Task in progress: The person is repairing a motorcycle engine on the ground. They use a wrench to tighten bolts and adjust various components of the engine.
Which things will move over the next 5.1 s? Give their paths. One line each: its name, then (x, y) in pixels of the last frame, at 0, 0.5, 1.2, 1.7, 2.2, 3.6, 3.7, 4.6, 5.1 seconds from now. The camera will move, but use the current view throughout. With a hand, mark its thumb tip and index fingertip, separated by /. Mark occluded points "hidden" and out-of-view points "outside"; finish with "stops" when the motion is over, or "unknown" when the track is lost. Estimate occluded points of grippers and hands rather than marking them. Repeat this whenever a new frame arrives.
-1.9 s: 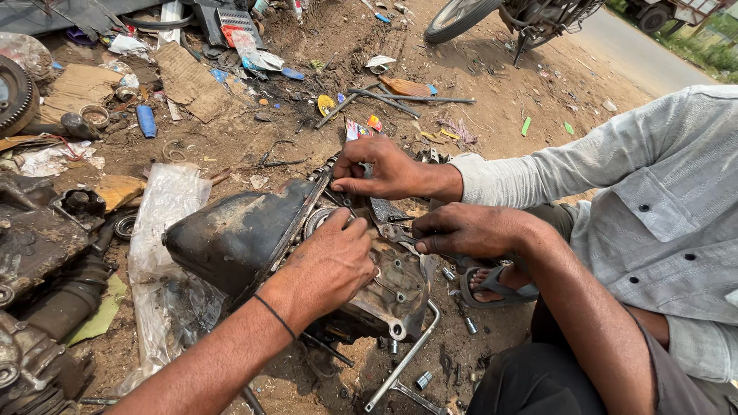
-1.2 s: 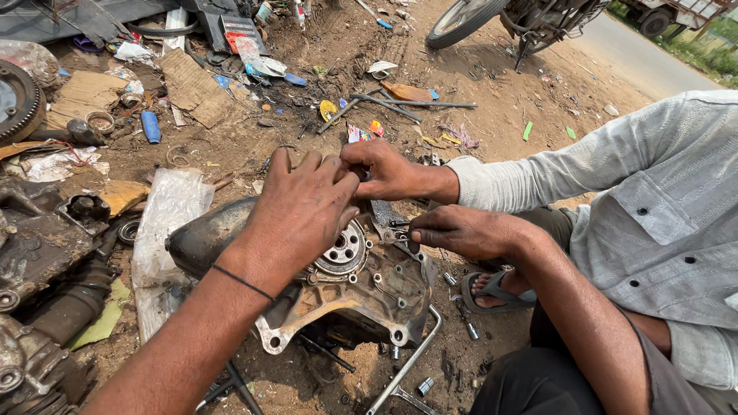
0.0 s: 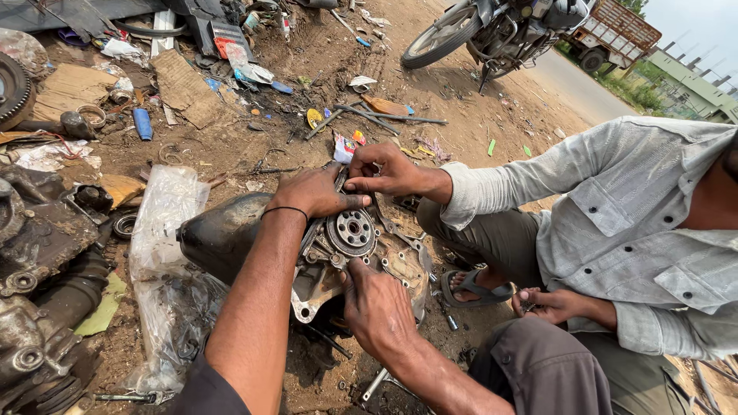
small metal wrench: hidden hidden (344, 247) (319, 275) (334, 285) (322, 238) (308, 248) (292, 234) (377, 205)
left hand: (366, 206)/(338, 171) (360, 195)/(342, 169) (336, 182)/(330, 164) (189, 151)/(201, 149) (194, 155)/(201, 156) (205, 104)/(211, 107) (202, 102)/(208, 106) (208, 111)/(208, 114) (275, 124)/(273, 130)
right hand: (349, 188)/(356, 180) (353, 186)/(360, 179) (330, 179)/(342, 185) (268, 365)/(277, 351) (350, 356)/(339, 320) (317, 193)/(315, 184) (281, 221)/(276, 218) (324, 221)/(312, 213) (397, 201)/(382, 195)

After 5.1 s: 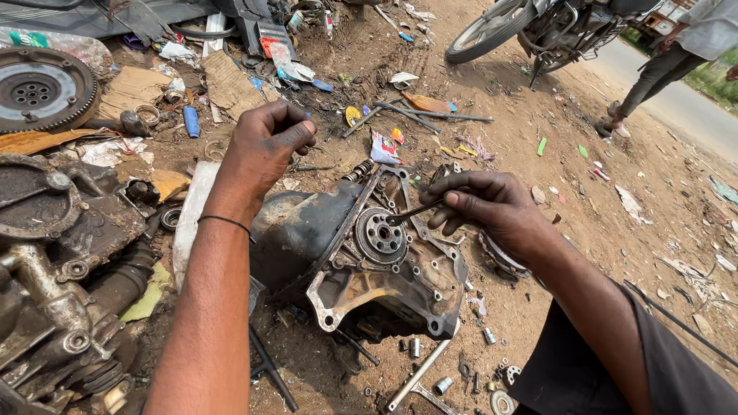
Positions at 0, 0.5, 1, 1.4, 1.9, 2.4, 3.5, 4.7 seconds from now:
small metal wrench: (416, 211) (396, 277) (366, 299) (377, 286) (349, 284) (361, 220) (366, 282) (378, 240)
left hand: (313, 127)/(310, 133) (359, 230)/(371, 211) (338, 272)/(370, 264) (336, 266)/(363, 255) (216, 47)/(225, 54) (302, 54)/(311, 59) (323, 57)/(328, 63) (379, 190)/(375, 175)
right hand: (438, 207)/(422, 200) (418, 290)/(426, 305) (376, 320)/(360, 331) (399, 290)/(402, 302) (321, 336)/(325, 327) (367, 180)/(351, 186) (381, 357)/(374, 354) (382, 214)/(371, 210)

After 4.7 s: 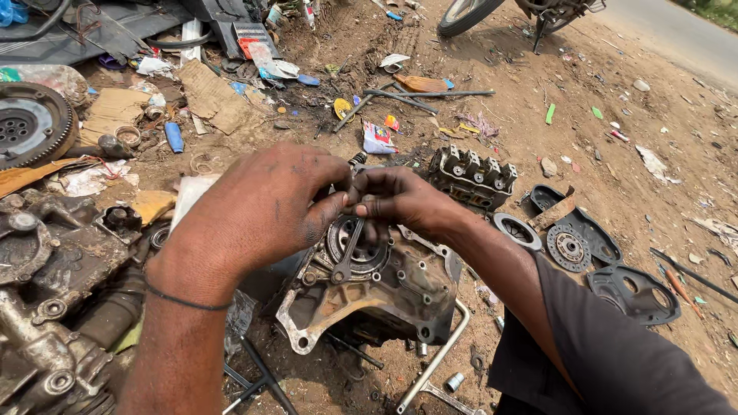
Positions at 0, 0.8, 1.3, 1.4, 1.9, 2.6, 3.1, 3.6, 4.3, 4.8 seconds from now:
small metal wrench: (351, 247) (370, 221) (383, 203) (386, 200) (391, 207) (392, 217) (391, 209) (398, 213) (402, 237) (402, 240)
left hand: (336, 198)/(332, 180) (325, 229)/(326, 198) (321, 271)/(337, 258) (330, 280)/(341, 271) (336, 290)/(345, 275) (344, 294)/(340, 268) (321, 222)/(328, 189) (347, 194)/(355, 182) (354, 198)/(353, 187) (354, 196)/(352, 182)
right hand: (351, 218)/(340, 215) (365, 290)/(386, 270) (389, 255)/(405, 248) (401, 234)/(420, 230) (400, 231)/(407, 222) (406, 237)/(412, 223) (412, 227)/(411, 220) (416, 214)/(418, 211) (412, 240)/(422, 234) (414, 242)/(422, 236)

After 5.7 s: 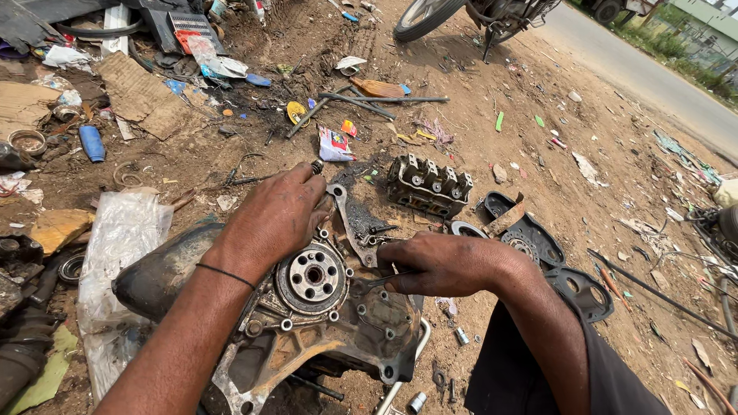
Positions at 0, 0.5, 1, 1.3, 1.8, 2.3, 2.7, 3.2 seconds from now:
small metal wrench: (378, 281) (381, 280) (380, 280) (376, 283) (375, 289) (380, 285) (381, 287) (394, 289)
left hand: (322, 214)/(314, 198) (319, 214)/(312, 202) (308, 212)/(324, 198) (315, 211)/(319, 200) (318, 210)/(322, 200) (318, 214)/(329, 206) (311, 222)/(333, 205) (322, 210)/(321, 199)
right hand: (389, 287)/(388, 273) (391, 287)/(395, 276) (391, 287)/(398, 279) (389, 291)/(394, 280) (389, 296)/(398, 285) (390, 290)/(393, 279) (391, 290)/(399, 282) (406, 280)/(411, 278)

